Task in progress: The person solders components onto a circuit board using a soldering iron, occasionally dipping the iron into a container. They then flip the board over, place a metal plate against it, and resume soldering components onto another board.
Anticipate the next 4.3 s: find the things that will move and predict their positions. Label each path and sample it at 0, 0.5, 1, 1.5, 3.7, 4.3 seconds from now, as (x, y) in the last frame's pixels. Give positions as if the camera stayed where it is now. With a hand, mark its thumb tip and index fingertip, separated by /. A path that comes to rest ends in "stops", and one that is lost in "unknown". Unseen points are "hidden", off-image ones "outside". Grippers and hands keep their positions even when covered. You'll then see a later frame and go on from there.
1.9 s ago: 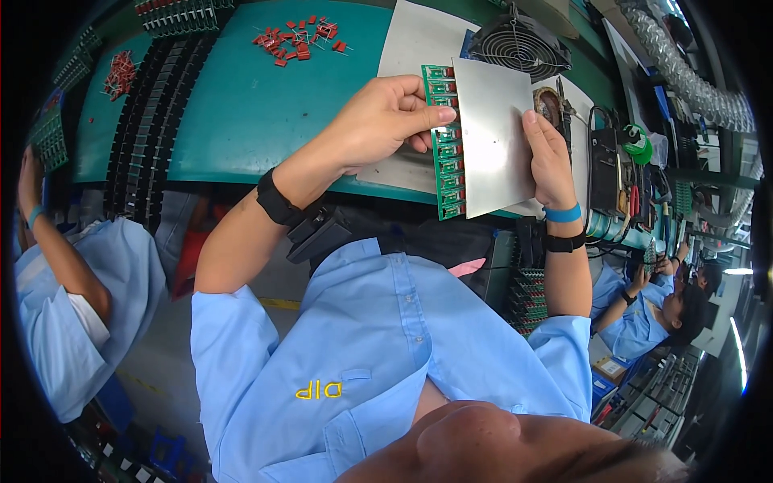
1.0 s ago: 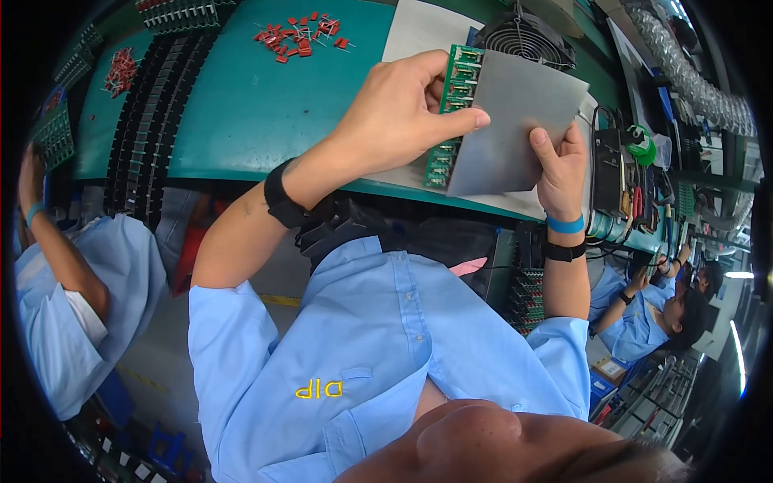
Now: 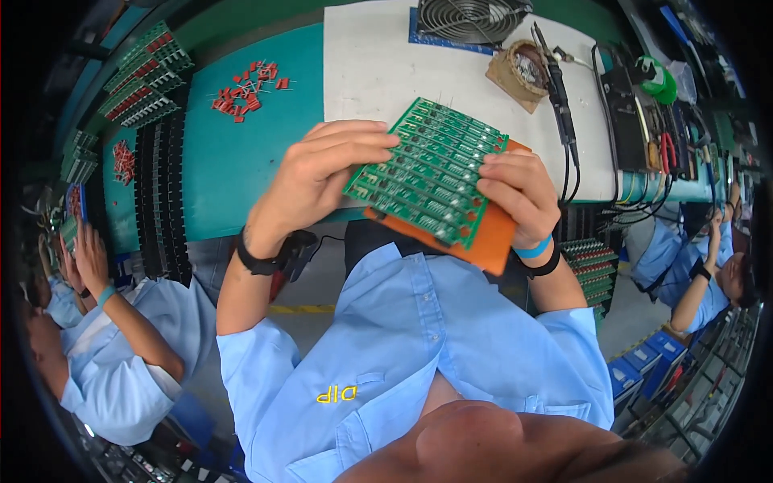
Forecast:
green circuit board panel: (426, 169) (421, 183) (407, 127) (416, 129) hidden (403, 130)
metal plate with orange back: (465, 235) (457, 233) (378, 188) (425, 180) stops
black soldering iron: (556, 85) (556, 85) (556, 85) (556, 85) (543, 147) (579, 133)
left hand: (364, 168)/(380, 154) (364, 186)/(382, 157) (386, 135)/(397, 82) (396, 140)/(405, 83) unknown
right hand: (474, 199)/(483, 179) (459, 261)/(456, 225) (379, 216)/(392, 172) (571, 120)/(546, 97) (525, 176)/(533, 146) (554, 157)/(570, 133)

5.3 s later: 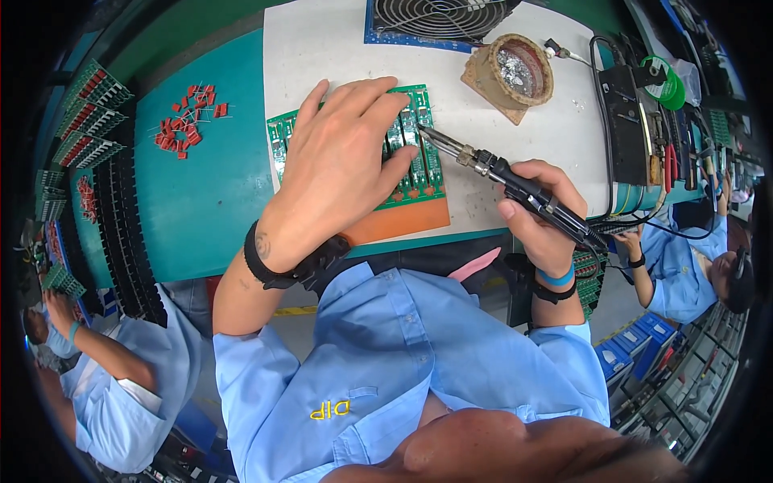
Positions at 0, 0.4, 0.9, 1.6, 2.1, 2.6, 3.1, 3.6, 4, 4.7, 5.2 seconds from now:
black soldering iron: (513, 184) (511, 184) (523, 184) (510, 194) (500, 185) (498, 186) (498, 187) (513, 191) (547, 185) (486, 185) (484, 185)
right hand: (496, 205)/(510, 167) (493, 206)/(509, 166) (504, 209)/(522, 168) (490, 213)/(509, 174) (481, 206)/(494, 169) (480, 207)/(495, 168) (479, 210)/(495, 171) (498, 208)/(516, 170) (528, 203)/(554, 168) (469, 209)/(483, 171) (470, 210)/(484, 171)

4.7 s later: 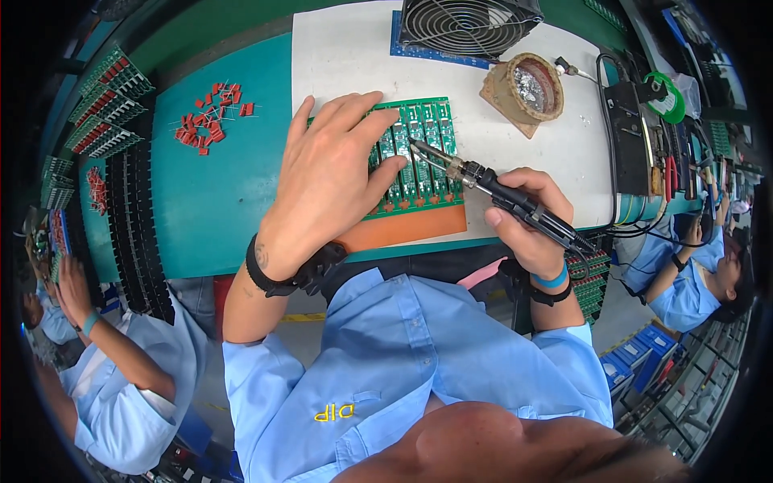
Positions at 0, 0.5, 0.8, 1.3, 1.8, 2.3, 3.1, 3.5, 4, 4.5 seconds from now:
black soldering iron: (501, 193) (500, 193) (504, 198) (491, 200) (484, 195) (492, 203) (471, 197) (538, 187) (504, 214) (467, 196)
right hand: (485, 216)/(498, 180) (485, 216)/(499, 180) (489, 223)/(507, 187) (475, 224)/(489, 185) (473, 219)/(482, 182) (477, 228)/(492, 188) (456, 219)/(467, 182) (500, 207)/(524, 173) (483, 232)/(498, 195) (448, 216)/(455, 179)

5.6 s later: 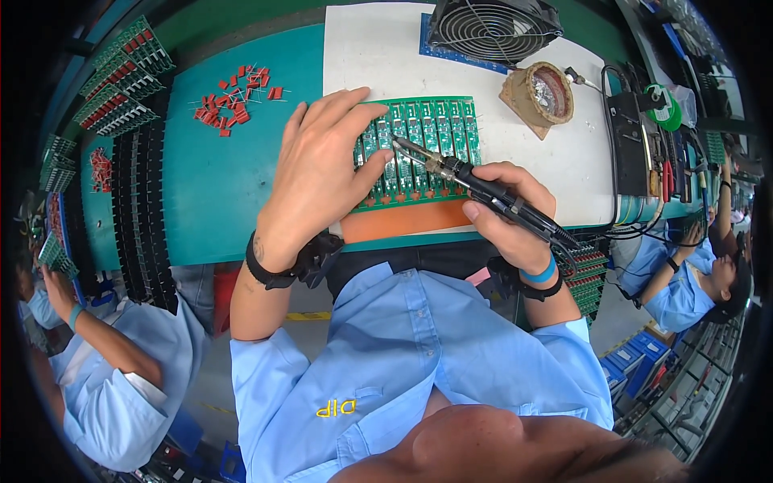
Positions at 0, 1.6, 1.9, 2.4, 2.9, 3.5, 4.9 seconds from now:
black soldering iron: (483, 188) (473, 190) (572, 182) (478, 194) (473, 189) (568, 158) (458, 196)
right hand: (464, 208)/(472, 170) (458, 209)/(464, 172) (535, 194)/(558, 166) (468, 214)/(475, 176) (460, 208)/(463, 172) (551, 167)/(573, 148) (445, 213)/(450, 177)

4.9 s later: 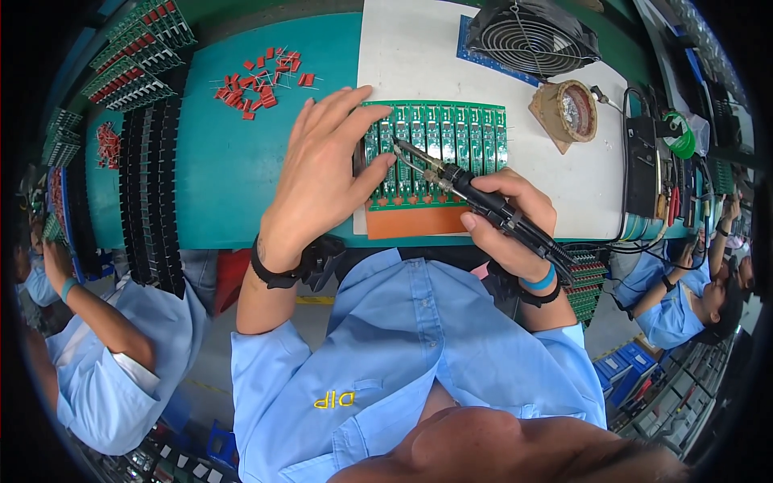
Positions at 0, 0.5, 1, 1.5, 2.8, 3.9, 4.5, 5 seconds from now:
green circuit board panel: hidden (434, 151) (435, 148) hidden (439, 150) (416, 151) (411, 149) (410, 149)
black soldering iron: (481, 200) (488, 201) (477, 201) (470, 197) (579, 192) (541, 227) stops
right hand: (466, 216)/(475, 182) (471, 220)/(482, 185) (462, 220)/(472, 185) (457, 213)/(463, 180) (558, 191)/(585, 173) (524, 243)/(538, 216) stops

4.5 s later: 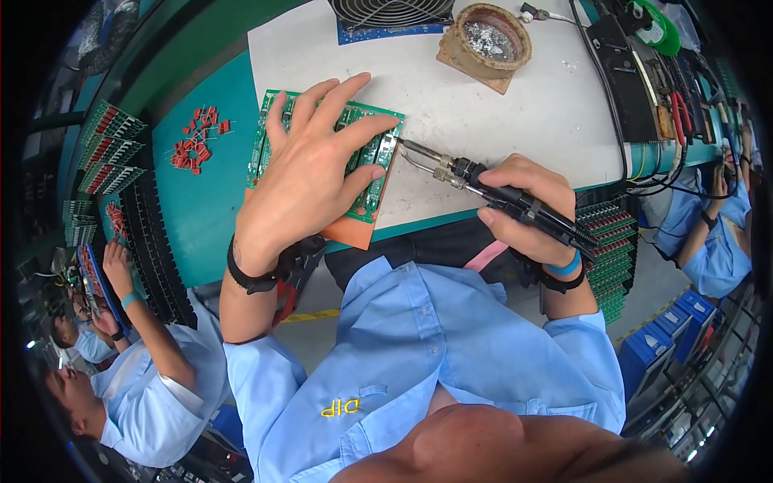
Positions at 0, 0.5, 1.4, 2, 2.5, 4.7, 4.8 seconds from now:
black soldering iron: (495, 190) (498, 191) (566, 139) (559, 123) (562, 121) (496, 191) (499, 191)
right hand: (483, 215)/(483, 178) (488, 217)/(491, 181) (540, 148)/(556, 118) (533, 132)/(548, 97) (539, 126)/(550, 93) (484, 217)/(486, 180) (489, 215)/(492, 178)

